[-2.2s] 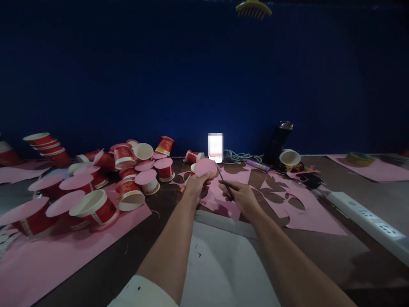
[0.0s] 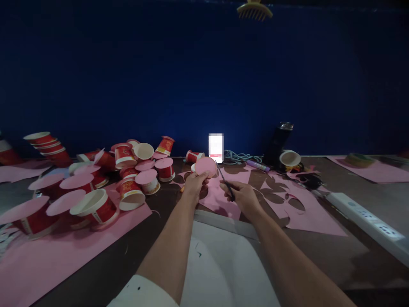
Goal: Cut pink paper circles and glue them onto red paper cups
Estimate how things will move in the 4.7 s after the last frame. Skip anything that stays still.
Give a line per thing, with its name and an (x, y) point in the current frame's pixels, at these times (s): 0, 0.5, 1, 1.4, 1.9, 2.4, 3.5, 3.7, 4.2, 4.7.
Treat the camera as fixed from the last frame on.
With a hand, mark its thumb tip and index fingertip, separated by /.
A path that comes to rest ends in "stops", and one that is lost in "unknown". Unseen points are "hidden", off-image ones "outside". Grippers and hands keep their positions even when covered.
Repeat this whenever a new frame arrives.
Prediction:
pink paper circle: (206, 167) (200, 165) (211, 172) (219, 178) (222, 179) (222, 175) (211, 173) (210, 173) (218, 176) (220, 176)
black-handled scissors: (226, 182) (233, 180) (230, 181) (237, 178) (239, 176) (242, 175) (229, 180) (229, 179) (234, 175) (236, 175)
right hand: (220, 185)/(219, 181) (228, 178)/(227, 177) (224, 182)/(226, 176) (232, 178)/(233, 180) (235, 174)/(236, 178) (232, 178)/(235, 174) (229, 181)/(223, 178) (230, 181)/(224, 178) (230, 178)/(227, 175) (228, 180)/(230, 175)

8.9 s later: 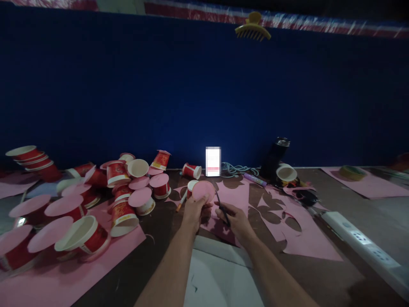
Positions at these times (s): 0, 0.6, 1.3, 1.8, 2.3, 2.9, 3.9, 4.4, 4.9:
pink paper circle: (204, 192) (203, 192) (204, 193) (204, 193) (203, 189) (206, 186) (209, 186) (211, 187) (207, 186)
right hand: (216, 210)/(215, 203) (216, 210)/(215, 202) (217, 209)/(215, 202) (216, 210)/(215, 203) (218, 208)/(221, 202) (217, 209)/(219, 205) (220, 207)/(220, 199) (225, 202)/(222, 201) (224, 205)/(222, 199)

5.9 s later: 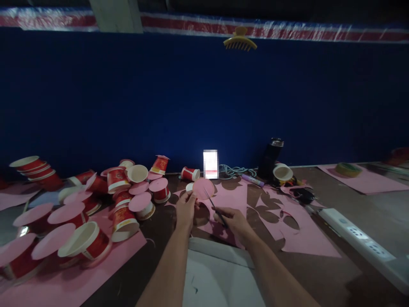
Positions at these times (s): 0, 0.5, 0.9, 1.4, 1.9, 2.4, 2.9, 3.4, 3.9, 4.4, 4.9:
pink paper circle: (204, 188) (203, 189) (204, 190) (203, 191) (203, 190) (196, 186) (202, 186) (210, 192) (216, 199) (225, 214) (226, 218)
black-handled scissors: (215, 209) (213, 210) (211, 211) (211, 212) (208, 214) (218, 209) (236, 197) (242, 193) (242, 194) (240, 199) (236, 200)
left hand: (196, 192)/(197, 192) (197, 192)/(197, 192) (197, 193)/(197, 192) (196, 193)/(197, 193) (195, 193)/(196, 193) (190, 190)/(191, 190) (195, 190)/(195, 193) (204, 193)/(203, 195) (210, 200)/(209, 202) (220, 212)/(218, 212) (221, 216)/(220, 216)
right hand: (214, 214)/(211, 207) (213, 214)/(212, 208) (213, 215)/(211, 209) (212, 216)/(210, 209) (211, 219)/(209, 211) (216, 210)/(219, 205) (233, 199)/(235, 193) (240, 197)/(243, 192) (241, 200)/(240, 195) (240, 204)/(237, 198) (238, 203)/(235, 198)

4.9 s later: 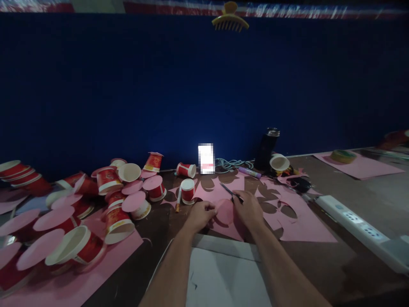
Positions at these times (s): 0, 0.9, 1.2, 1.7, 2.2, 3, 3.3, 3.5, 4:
pink paper circle: (224, 211) (217, 202) (216, 205) (218, 207) hidden hidden hidden hidden hidden
purple glue stick: (250, 172) (250, 172) (250, 172) (248, 172) (245, 171) (224, 187) (216, 195) (214, 196) (229, 186)
purple glue stick cap: (242, 170) (242, 170) (242, 170) (242, 170) (242, 170) (214, 178) (204, 191) (203, 192) (235, 178)
left hand: (218, 210)/(217, 211) (210, 202)/(210, 202) (208, 204)/(208, 202) (217, 209)/(214, 212) (215, 208)/(213, 210) (205, 193)/(206, 189) (199, 189)/(202, 191) (197, 189)/(199, 188) (221, 202)/(220, 198)
right hand: (236, 196)/(233, 192) (227, 203)/(227, 192) (233, 195)/(233, 186) (239, 173)/(236, 171) (251, 176)/(250, 174) (227, 190)/(227, 185) (217, 199)/(218, 191) (216, 200)/(216, 192) (225, 190)/(223, 190)

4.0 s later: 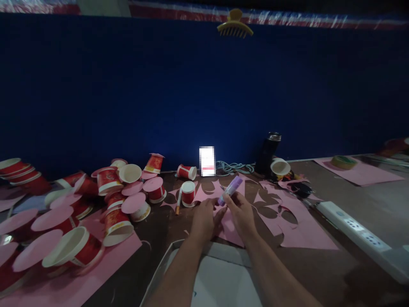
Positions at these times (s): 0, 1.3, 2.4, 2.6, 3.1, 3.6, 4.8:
purple glue stick: (230, 190) (230, 194) (227, 198) (230, 199) (234, 202) (245, 194) (235, 200)
purple glue stick cap: (236, 182) (235, 185) (218, 200) (222, 205) (231, 211) (218, 203) (197, 209)
left hand: (222, 206)/(220, 202) (227, 208)/(222, 210) (215, 206)/(214, 196) (224, 209)/(221, 204) (234, 214)/(225, 216) (221, 206)/(213, 209) (220, 219)/(217, 218)
right hand: (226, 194)/(224, 194) (227, 193)/(224, 198) (228, 193)/(229, 195) (234, 190)/(229, 194) (236, 190)/(231, 200) (249, 185)/(241, 190) (234, 189)/(229, 197)

